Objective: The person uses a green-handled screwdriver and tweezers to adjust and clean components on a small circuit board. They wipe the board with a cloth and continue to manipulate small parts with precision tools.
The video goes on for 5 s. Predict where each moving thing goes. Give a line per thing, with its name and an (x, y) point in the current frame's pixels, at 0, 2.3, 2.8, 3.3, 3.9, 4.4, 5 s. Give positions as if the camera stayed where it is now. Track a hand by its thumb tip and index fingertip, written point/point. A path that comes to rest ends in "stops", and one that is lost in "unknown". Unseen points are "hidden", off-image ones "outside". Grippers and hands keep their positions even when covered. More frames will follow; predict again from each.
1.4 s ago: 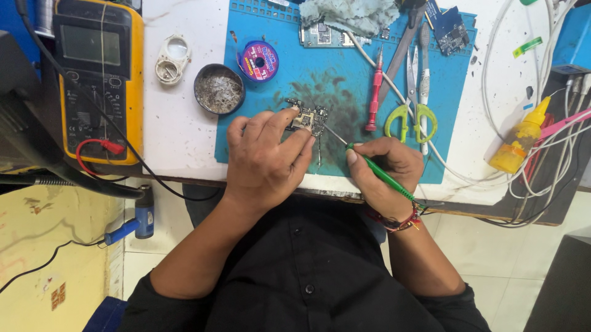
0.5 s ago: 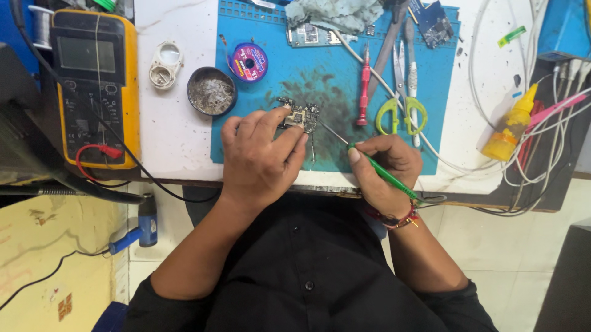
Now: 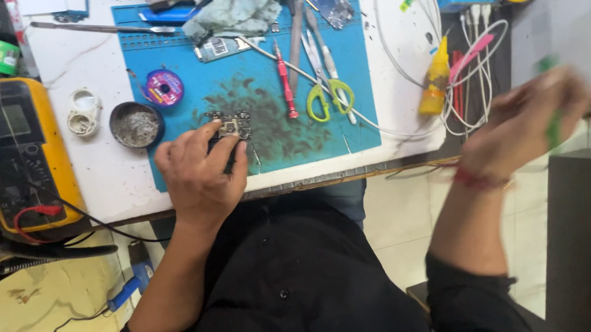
pale blue cleaning cloth: (233, 18) (267, 31) (244, 168) (225, 162) (212, 154) (208, 158) (257, 173)
metal tweezers: hidden (209, 6) (209, 6) (260, 76) (309, 143) (306, 154) (320, 163)
left hand: (241, 146)/(233, 137) (247, 144)/(219, 124) (241, 166)/(242, 146) (189, 158)/(213, 128) (165, 158)/(188, 121) (160, 162)/(180, 122) (242, 198)/(216, 172)
right hand: (538, 85)/(535, 85) (287, 41)/(279, 32) (251, 27)/(246, 17) unknown

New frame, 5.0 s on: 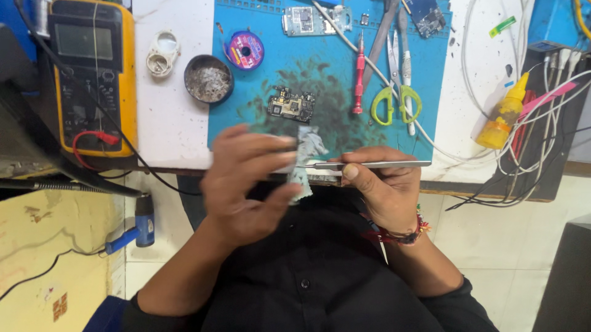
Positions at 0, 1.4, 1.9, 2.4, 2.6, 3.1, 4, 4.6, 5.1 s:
pale blue cleaning cloth: (306, 159) (293, 158) (304, 147) (317, 161) (318, 161) (319, 148) (313, 117) stops
metal tweezers: (368, 165) (320, 206) (325, 188) (346, 183) (347, 179) (350, 179) (352, 138) stops
left hand: (293, 179)/(275, 147) (298, 154)/(311, 135) (301, 166)/(317, 144) (337, 213)/(320, 138) (341, 219)/(323, 140) (337, 222)/(322, 142) (297, 137)/(295, 113) stops
right hand: (351, 170)/(349, 158) (300, 196)/(296, 187) (301, 181)/(309, 155) (331, 173)/(337, 153) (328, 178)/(333, 155) (319, 169)/(330, 134) (325, 126)/(323, 112) stops

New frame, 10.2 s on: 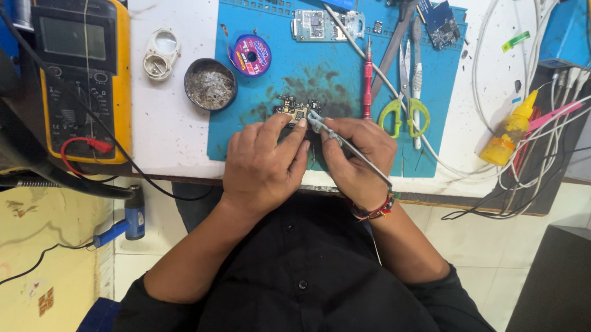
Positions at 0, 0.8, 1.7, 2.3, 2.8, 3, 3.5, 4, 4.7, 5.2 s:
pale blue cleaning cloth: (319, 123) (318, 126) (335, 124) (314, 157) (319, 167) (319, 154) (328, 142) (315, 124) stops
metal tweezers: (355, 151) (356, 152) (365, 153) (350, 200) (333, 194) (332, 192) (361, 178) (348, 158) stops
left hand: (304, 145)/(303, 122) (304, 146)/(302, 123) (305, 146)/(303, 124) (304, 150)/(316, 134) (316, 163)/(331, 147) (319, 173)/(325, 144) (327, 198)/(331, 169) (306, 144)/(305, 125) stops
right hand: (328, 132)/(330, 122) (328, 132)/(329, 123) (340, 139)/(345, 124) (326, 168)/(321, 166) (328, 189)/(330, 155) (324, 184)/(333, 153) (336, 154)/(339, 140) (325, 135)/(326, 126) stops

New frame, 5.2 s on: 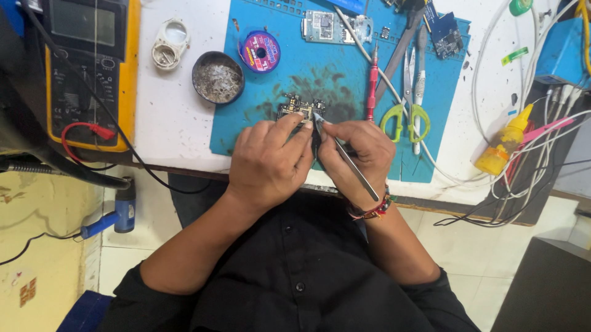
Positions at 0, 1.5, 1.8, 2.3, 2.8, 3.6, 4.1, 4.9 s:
small black and gold circuit board: (301, 112) (302, 116) (305, 121) stops
left hand: (308, 140)/(309, 123) (305, 134)/(300, 95) (310, 138)/(299, 96) (308, 138)/(302, 100) (308, 138)/(302, 102) stops

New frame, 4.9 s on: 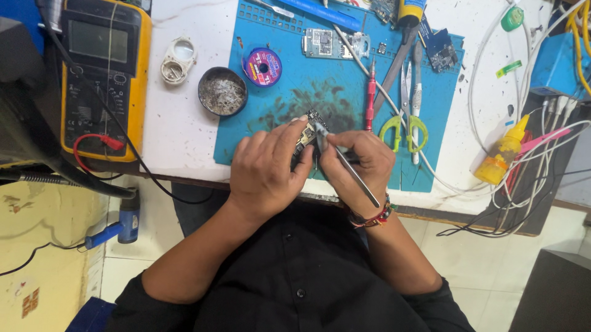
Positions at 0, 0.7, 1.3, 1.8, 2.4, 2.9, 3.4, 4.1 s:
pale blue cleaning cloth: (321, 134) (320, 137) (320, 135) (324, 136) (324, 137) (301, 136) (317, 140) (321, 133)
metal tweezers: (349, 168) (349, 169) (350, 168) (355, 169) (355, 172) (338, 172) (358, 169) (351, 167)
round black tin: (223, 91) (223, 91) (223, 91) (223, 91) (224, 91) (288, 119) (295, 121) (264, 93)
left hand: (307, 149)/(302, 117) (308, 150)/(303, 119) (308, 149)/(303, 118) (307, 150)/(305, 117) (244, 110)/(187, 59) (297, 144)/(274, 98) (302, 144)/(285, 113) (312, 152)/(309, 133)
right hand: (328, 145)/(332, 138) (326, 144)/(331, 139) (327, 144)/(332, 138) (332, 143)/(337, 138) (332, 143)/(338, 138) (313, 145)/(318, 138) (331, 143)/(335, 135) (330, 143)/(335, 137)

